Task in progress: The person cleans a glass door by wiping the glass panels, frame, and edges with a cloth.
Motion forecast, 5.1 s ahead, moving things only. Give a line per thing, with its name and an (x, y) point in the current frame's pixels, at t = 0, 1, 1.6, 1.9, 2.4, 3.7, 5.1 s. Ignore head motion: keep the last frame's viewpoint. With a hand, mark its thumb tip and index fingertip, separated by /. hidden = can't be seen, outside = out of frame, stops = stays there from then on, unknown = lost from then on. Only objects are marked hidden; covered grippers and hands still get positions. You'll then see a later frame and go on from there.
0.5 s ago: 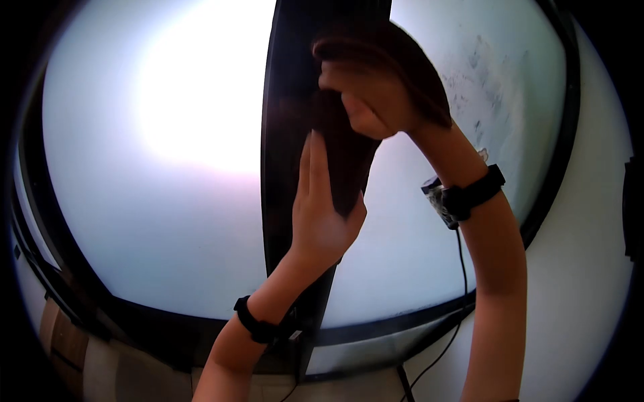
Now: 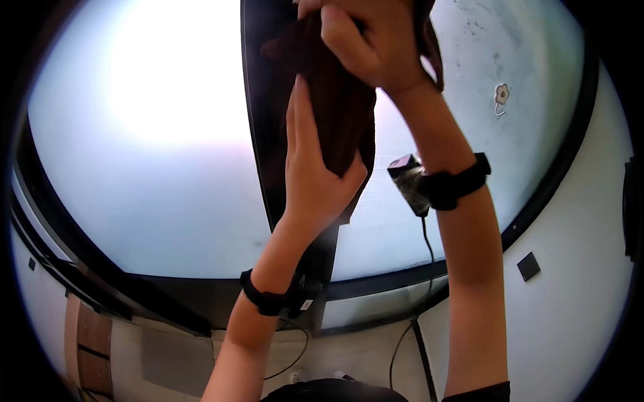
dark brown cloth: (337, 95) (337, 201) (329, 265) (327, 279) (328, 293) (385, 288) (373, 286)
left hand: (352, 153)/(299, 84) (344, 231)/(305, 206) (338, 270)/(309, 253) (328, 290)/(319, 274) (335, 307)/(321, 285) (379, 300)/(376, 281) (356, 298)/(361, 282)
right hand: (327, 25)/(307, 20) (335, 211)/(343, 177) (336, 264)/(340, 242) (327, 288)/(336, 272) (331, 299)/(335, 283) (408, 287)/(410, 272) (381, 295)/(380, 280)

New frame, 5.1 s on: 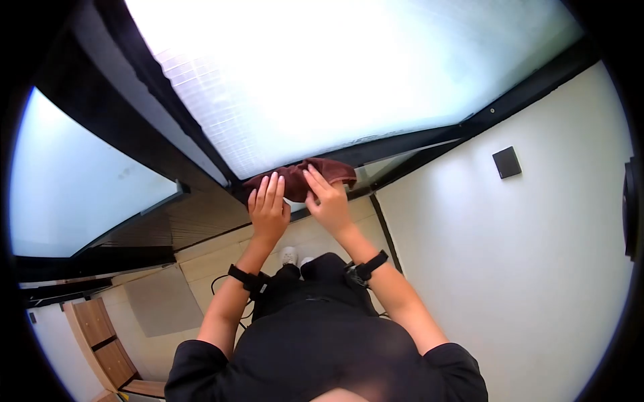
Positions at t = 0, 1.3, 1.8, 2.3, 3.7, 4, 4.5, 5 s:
dark brown cloth: (298, 179) (376, 161) (356, 166) (360, 171) (399, 151) (434, 143) (436, 140) (343, 163)
left hand: (279, 197)/(280, 175) (354, 171)/(356, 158) (316, 180)/(315, 171) (312, 185)/(309, 171) (387, 172)/(393, 152) (422, 154)/(432, 137) (417, 151)/(429, 137) (302, 186)/(308, 166)
right hand: (311, 189)/(306, 170) (387, 148)/(382, 137) (386, 148)/(390, 141) (392, 149)/(397, 148) (412, 151)/(416, 132) (447, 135)/(453, 123) (448, 135)/(460, 125) (376, 165)/(374, 142)

